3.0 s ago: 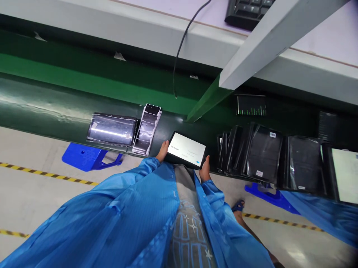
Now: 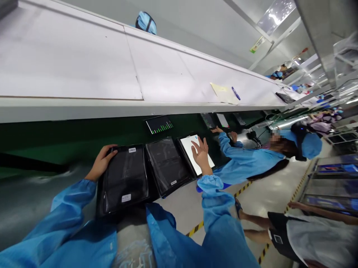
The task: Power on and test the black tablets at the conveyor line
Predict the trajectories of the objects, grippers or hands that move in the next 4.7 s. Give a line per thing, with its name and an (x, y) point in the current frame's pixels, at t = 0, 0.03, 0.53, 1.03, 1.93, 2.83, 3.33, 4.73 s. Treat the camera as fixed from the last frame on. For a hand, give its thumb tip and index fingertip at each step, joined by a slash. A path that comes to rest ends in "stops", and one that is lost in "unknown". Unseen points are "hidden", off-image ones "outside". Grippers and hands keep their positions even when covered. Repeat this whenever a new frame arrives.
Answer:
left hand: (117, 151)/(116, 146) (117, 151)/(116, 146) (116, 150)/(116, 147) (115, 149)/(116, 147) (113, 149)/(116, 147) (111, 155)/(108, 150) (104, 159)/(101, 152) (98, 220)/(100, 206)
right hand: (192, 147)/(190, 142) (192, 146)/(190, 141) (198, 163)/(206, 149) (196, 144)/(193, 143) (219, 165)/(221, 162) (144, 196)/(149, 189) (138, 189)/(146, 174) (136, 177)/(142, 165)

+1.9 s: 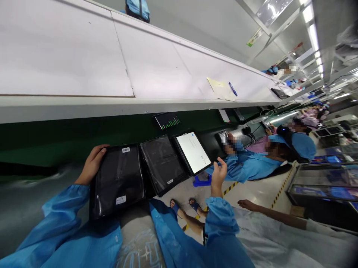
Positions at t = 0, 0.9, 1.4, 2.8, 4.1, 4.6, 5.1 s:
left hand: (105, 149)/(108, 147) (103, 156)/(99, 151) (95, 161)/(92, 153) (90, 225)/(93, 209) (83, 212)/(89, 198) (82, 221)/(88, 206) (82, 226)/(86, 210)
right hand: (216, 162)/(217, 159) (139, 196)/(145, 189) (132, 190)/(141, 174) (131, 178)/(137, 165) (132, 182)/(139, 167) stops

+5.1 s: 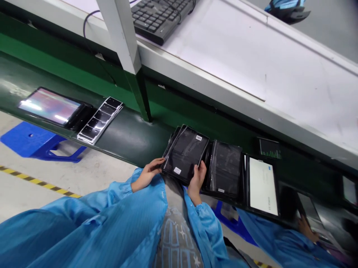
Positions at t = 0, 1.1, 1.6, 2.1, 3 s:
left hand: (161, 170)/(164, 161) (165, 165)/(164, 158) (165, 168)/(164, 159) (161, 164)/(161, 155) (166, 162)/(165, 151)

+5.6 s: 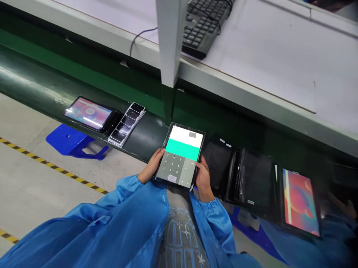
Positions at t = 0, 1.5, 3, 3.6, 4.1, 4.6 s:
black tablet with white stickers: (181, 156) (129, 127) (96, 107) (95, 111) (95, 113) (97, 110)
left hand: (164, 149)/(167, 153) (129, 128)/(132, 124) (97, 111)/(109, 107) (96, 116)/(108, 108) (92, 125)/(108, 112) (97, 118)/(113, 112)
right hand: (196, 161)/(195, 152) (150, 135)/(159, 132) (125, 119)/(135, 119) (130, 125)/(136, 125) (123, 131)/(133, 129) (114, 136)/(131, 126)

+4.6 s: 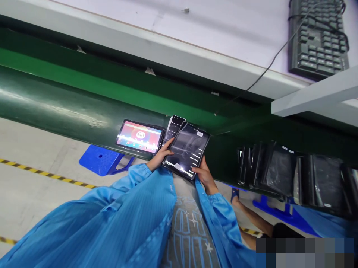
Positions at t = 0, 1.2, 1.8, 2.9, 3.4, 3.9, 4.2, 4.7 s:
black tablet with white stickers: (187, 150) (185, 126) (192, 96) stops
left hand: (173, 153)/(174, 138) (161, 136)/(159, 128) (119, 141)/(112, 137) (115, 133)/(120, 133) (118, 129)/(122, 126) (121, 129)/(123, 125) (122, 129)/(123, 125) (129, 129)/(123, 125)
right hand: (193, 168)/(197, 151) (198, 134)/(196, 132) (195, 103)/(194, 105) (158, 140)/(164, 136) (159, 136)/(166, 134) (153, 140)/(162, 134) (150, 143)/(162, 134) (151, 143)/(162, 134)

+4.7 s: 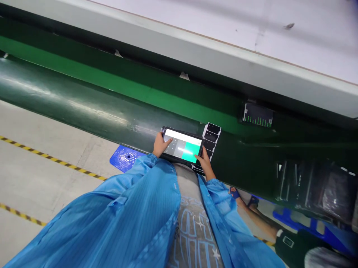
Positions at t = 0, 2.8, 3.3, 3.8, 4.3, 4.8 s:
black tablet: (182, 147) (191, 117) (198, 96) (197, 93) (202, 98) (202, 98)
left hand: (171, 139)/(164, 134) (173, 119)/(172, 116) (182, 86)/(183, 92) (163, 112)/(163, 114) (168, 131)/(169, 127) (169, 132)/(172, 129)
right hand: (194, 155)/(200, 145) (214, 125)/(208, 123) unknown

